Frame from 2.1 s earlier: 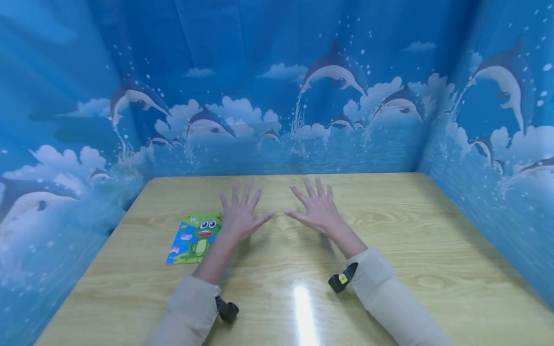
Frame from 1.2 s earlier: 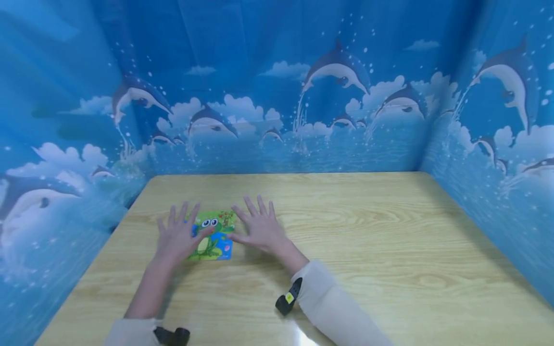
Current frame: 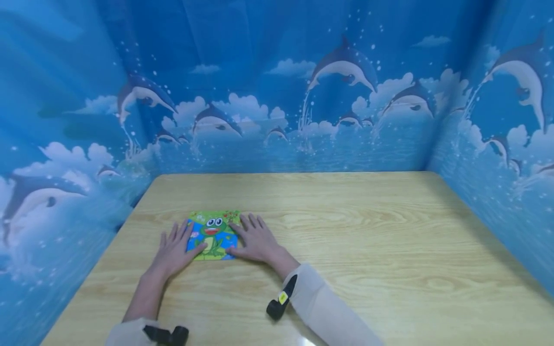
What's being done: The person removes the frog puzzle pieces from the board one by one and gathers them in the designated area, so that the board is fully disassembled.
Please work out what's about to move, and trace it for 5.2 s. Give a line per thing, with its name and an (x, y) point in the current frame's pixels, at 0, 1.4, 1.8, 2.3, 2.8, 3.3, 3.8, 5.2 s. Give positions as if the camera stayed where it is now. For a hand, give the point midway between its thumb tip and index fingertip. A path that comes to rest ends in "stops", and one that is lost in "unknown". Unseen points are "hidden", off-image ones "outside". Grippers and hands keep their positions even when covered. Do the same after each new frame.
frog puzzle board: (212, 235) (242, 237) (252, 237) (265, 238) (277, 237) (286, 237) (294, 238) (315, 243)
left hand: (197, 232) (226, 237) (235, 239) (248, 239) unknown
right hand: (227, 236) (259, 237) (271, 237) (283, 238) (296, 239) (305, 239) (312, 239) (331, 239)

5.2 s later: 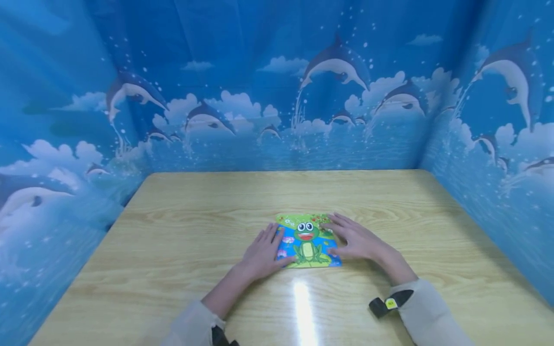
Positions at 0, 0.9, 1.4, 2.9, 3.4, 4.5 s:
right hand: (324, 237) (289, 224) stops

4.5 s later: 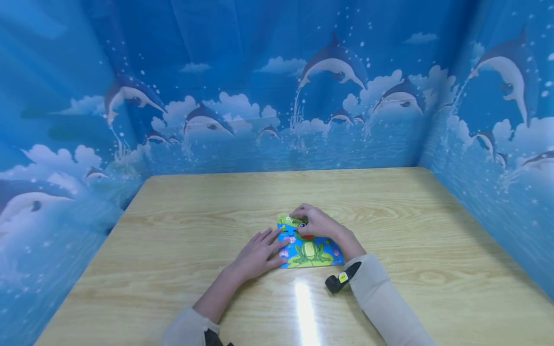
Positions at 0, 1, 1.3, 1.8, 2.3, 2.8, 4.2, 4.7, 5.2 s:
green and blue puzzle piece: (290, 224) (311, 215) (322, 215) (338, 216) (344, 219) stops
right hand: (292, 224) (312, 216) (324, 215) (343, 214) (348, 217) (348, 219) (348, 218) (342, 214) (318, 217)

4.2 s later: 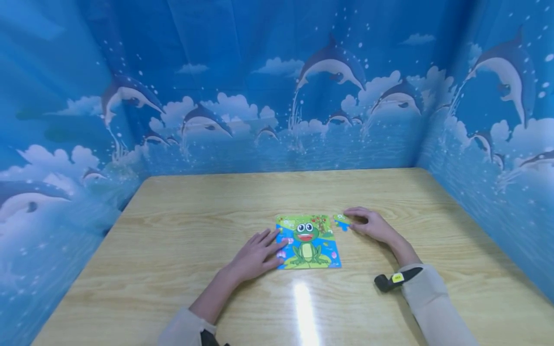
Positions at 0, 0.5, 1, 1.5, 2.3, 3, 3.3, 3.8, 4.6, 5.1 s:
right hand: (346, 219) (340, 215) (316, 217) (301, 223) (300, 223) (301, 223) stops

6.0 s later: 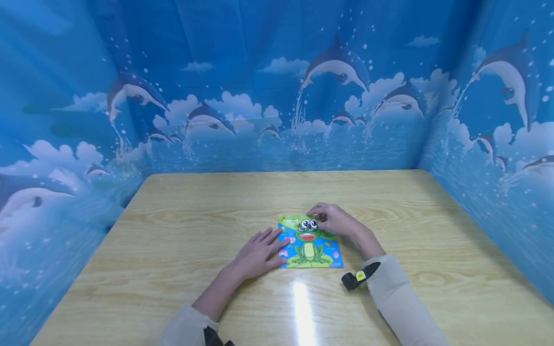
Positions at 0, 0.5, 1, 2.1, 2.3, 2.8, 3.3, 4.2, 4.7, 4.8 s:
puzzle piece with frog eyes: (309, 224) (328, 219) (352, 218) (367, 220) stops
right hand: (311, 221) (330, 215) (356, 215) (371, 218) (370, 218) (369, 218) (369, 218) (339, 216) (319, 221) (317, 222)

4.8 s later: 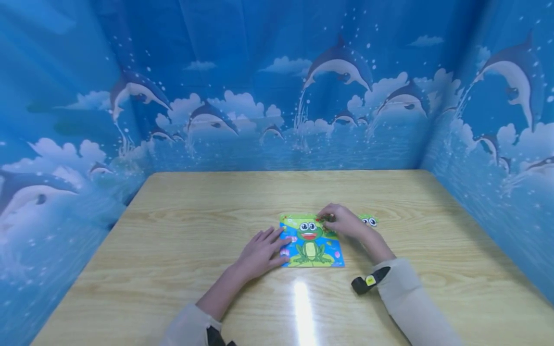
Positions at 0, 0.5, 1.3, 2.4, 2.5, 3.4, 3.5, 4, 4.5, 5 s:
green puzzle piece with brown branches: (325, 223) (325, 223) (322, 222) (325, 223) (325, 223) (326, 222) (326, 222) (333, 220) (355, 216) (378, 215)
right hand: (319, 222) (319, 222) (321, 221) (321, 225) (321, 225) (322, 225) (322, 224) (330, 222) (354, 216) (379, 215)

